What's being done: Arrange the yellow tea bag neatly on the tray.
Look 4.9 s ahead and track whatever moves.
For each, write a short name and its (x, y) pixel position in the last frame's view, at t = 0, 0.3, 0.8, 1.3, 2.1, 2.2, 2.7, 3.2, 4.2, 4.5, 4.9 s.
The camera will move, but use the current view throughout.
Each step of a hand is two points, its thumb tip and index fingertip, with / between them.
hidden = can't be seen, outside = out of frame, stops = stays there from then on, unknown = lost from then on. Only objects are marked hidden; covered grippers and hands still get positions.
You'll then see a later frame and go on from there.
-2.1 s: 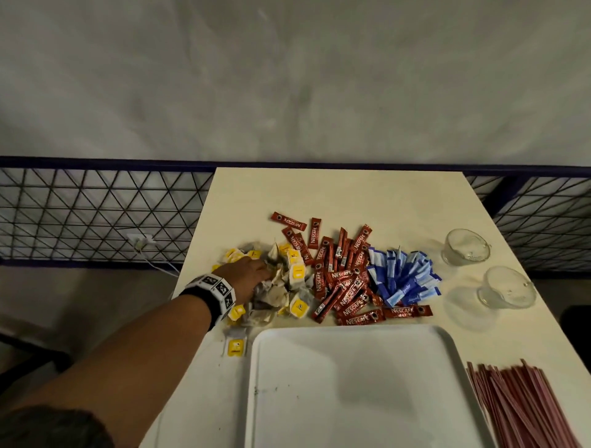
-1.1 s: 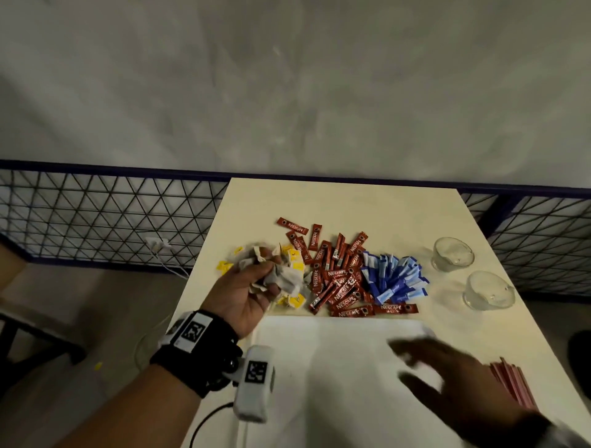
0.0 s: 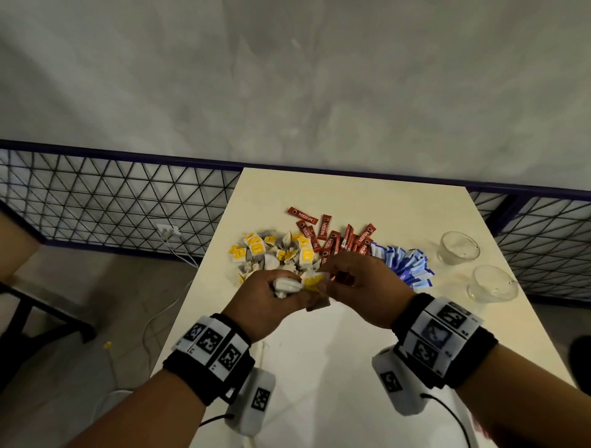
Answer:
handful of yellow tea bags: (286, 286) (258, 300) (252, 327) (250, 322) (264, 309) (264, 313) (257, 291) (248, 316) (246, 320) (261, 321) (254, 293)
yellow-tagged tea bag: (314, 285) (310, 289) (276, 302) (274, 303) hidden hidden hidden (274, 303) stops
yellow-tagged tea bag: hidden hidden hidden hidden (272, 299) (277, 293) (276, 288) (294, 302) hidden hidden (291, 301)
yellow-tagged tea bag: hidden hidden hidden hidden hidden hidden hidden hidden hidden (269, 315) (302, 314)
left hand: (314, 291)/(302, 303) (276, 302)/(271, 300) (264, 326)/(255, 330) (264, 324)/(255, 328) (259, 280)/(275, 282) (260, 289)/(273, 293) (281, 295)/(273, 300) (261, 315)/(255, 321) (243, 293)/(255, 304) (264, 289)/(285, 296) (260, 299)/(265, 299)
right hand: (318, 281)/(315, 282) (316, 287)/(313, 293) (280, 299)/(282, 302) (280, 299)/(289, 302) (276, 298)/(276, 296) (283, 288)/(283, 288) (279, 282)/(278, 273) (301, 305)/(303, 310) (276, 302)/(276, 299) (278, 309)/(262, 300) (302, 300)/(290, 304)

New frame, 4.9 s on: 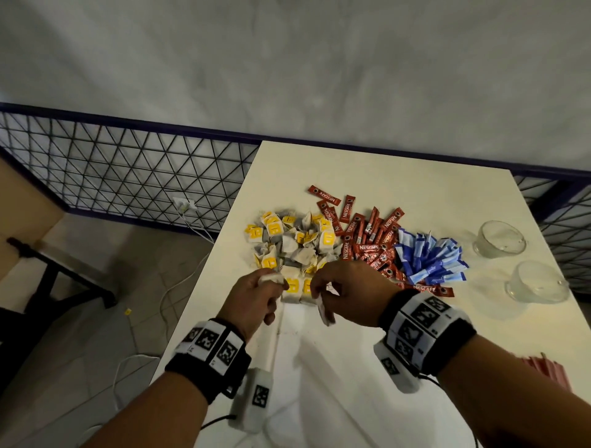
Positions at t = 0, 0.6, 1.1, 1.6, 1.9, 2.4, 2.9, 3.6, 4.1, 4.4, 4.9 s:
handful of yellow tea bags: (272, 280) (290, 276) (269, 300) (269, 301) (273, 297) (281, 290) (281, 310) (282, 297) (282, 288) (282, 283) (266, 309)
yellow-tagged tea bag: (324, 307) (315, 273) (332, 291) (328, 290) (329, 288) hidden hidden hidden (328, 288) stops
yellow-tagged tea bag: hidden hidden hidden hidden hidden (285, 282) (304, 281) (313, 288) (316, 268) (333, 283) (328, 302)
left hand: (278, 286)/(283, 286) (314, 279)/(314, 279) (286, 300)/(279, 308) (281, 300)/(279, 300) (294, 298)/(300, 279) (299, 301)/(302, 288) (296, 314)/(302, 301) (315, 289)/(318, 283) (329, 275)/(328, 270) (302, 281)/(297, 286) (281, 305)/(278, 308)
right hand: (324, 292)/(311, 295) (324, 270)/(329, 281) (341, 293)/(341, 297) (336, 289)/(337, 285) (330, 296)/(327, 288) (311, 277)/(305, 264) (311, 271)/(314, 278) (318, 273)/(311, 280) (328, 270)/(320, 266) (344, 286)/(339, 285) (339, 305)/(337, 304)

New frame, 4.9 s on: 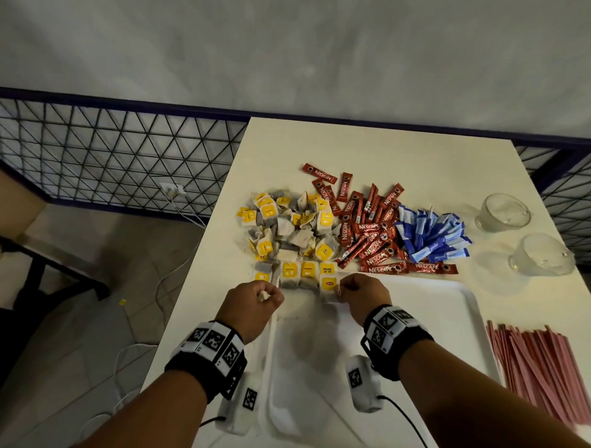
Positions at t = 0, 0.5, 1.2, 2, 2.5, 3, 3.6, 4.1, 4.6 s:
yellow-tagged tea bag: hidden hidden (272, 293) (301, 274) (310, 283) stops
left hand: (280, 291)/(276, 294) (283, 290)/(280, 294) (272, 263)/(291, 279) (309, 268)/(299, 280) (308, 288)/(301, 298) (311, 290)/(315, 276) (313, 292)/(312, 280) (318, 289)/(320, 279) unknown
right hand: (340, 287)/(337, 287) (330, 293)/(323, 284) (300, 284)/(296, 269) (304, 265)/(304, 266) (316, 273)/(316, 273) (328, 293)/(325, 283) (331, 298)/(329, 294) (323, 291)/(324, 291) unknown

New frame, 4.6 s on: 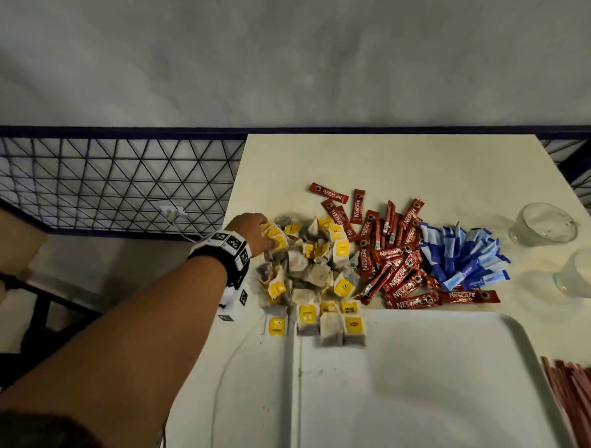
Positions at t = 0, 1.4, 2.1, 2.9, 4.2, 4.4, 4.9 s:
handful of yellow tea bags: hidden hidden (394, 388) (256, 370) (308, 342) (302, 346) (329, 348)
yellow-tagged tea bag: hidden hidden (449, 334) (313, 340) hidden hidden hidden

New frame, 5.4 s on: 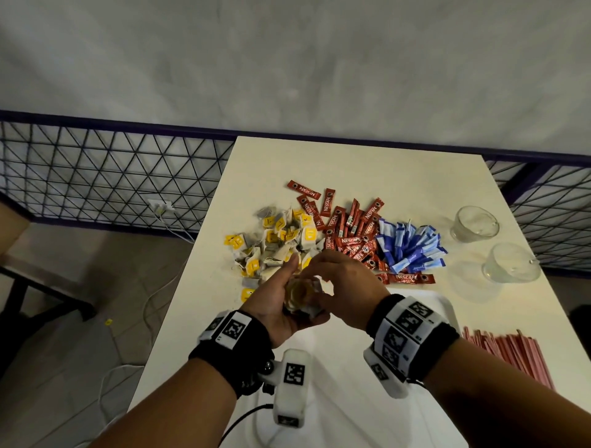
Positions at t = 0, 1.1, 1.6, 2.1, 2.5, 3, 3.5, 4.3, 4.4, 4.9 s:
handful of yellow tea bags: (298, 297) (281, 287) (260, 313) (257, 320) (261, 320) (265, 313) (268, 314) (241, 293) (245, 294) hidden
yellow-tagged tea bag: (309, 290) (312, 273) (317, 308) (314, 306) (312, 305) hidden hidden (310, 304) stops
yellow-tagged tea bag: hidden hidden hidden hidden hidden hidden (279, 308) (269, 278) (272, 279) (292, 297)
left hand: (297, 253)/(325, 275) (295, 282)/(300, 272) (272, 310)/(273, 303) (271, 315)/(271, 307) (275, 315)/(275, 307) (264, 274)/(284, 298) (267, 265)/(291, 302) (254, 269)/(250, 266) (257, 274)/(255, 271) (297, 306)/(290, 309)
right hand: (310, 295)/(299, 279) (312, 270)/(313, 268) (317, 305)/(316, 300) (317, 304)/(321, 297) (313, 318)/(307, 301) (297, 296)/(291, 285) (280, 309)/(281, 301) (291, 285)/(287, 282) (291, 281)/(287, 277) (295, 288)/(294, 285)

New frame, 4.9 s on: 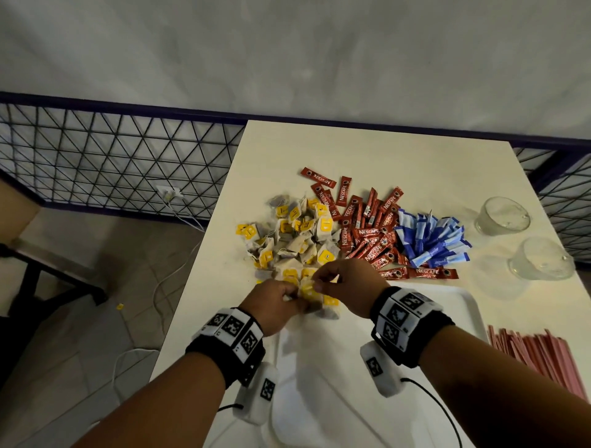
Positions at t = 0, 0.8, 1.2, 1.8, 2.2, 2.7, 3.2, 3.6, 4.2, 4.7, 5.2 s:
yellow-tagged tea bag: hidden hidden hidden (300, 288) (307, 284) (298, 280) (290, 299) (289, 298) (292, 295) hidden hidden
yellow-tagged tea bag: hidden hidden hidden hidden hidden hidden hidden hidden (274, 299) (307, 280) (321, 280)
left hand: (315, 301)/(307, 304) (305, 301)/(300, 293) (308, 308)/(311, 295) (298, 266)/(300, 277) (281, 273)/(287, 279) (291, 286)/(289, 291) (286, 303)/(280, 305) (286, 297)/(282, 290) (279, 261)/(290, 284) (269, 247)/(322, 257) (277, 245)/(322, 257)
right hand: (313, 283)/(311, 279) (335, 309)/(329, 301) (329, 311)/(325, 302) (313, 295)/(300, 269) (310, 276)/(301, 274) (294, 264)/(286, 262) (326, 299)/(319, 298) (330, 306)/(323, 296) (321, 291)/(318, 281) (299, 288)/(305, 269) (316, 281)/(308, 280)

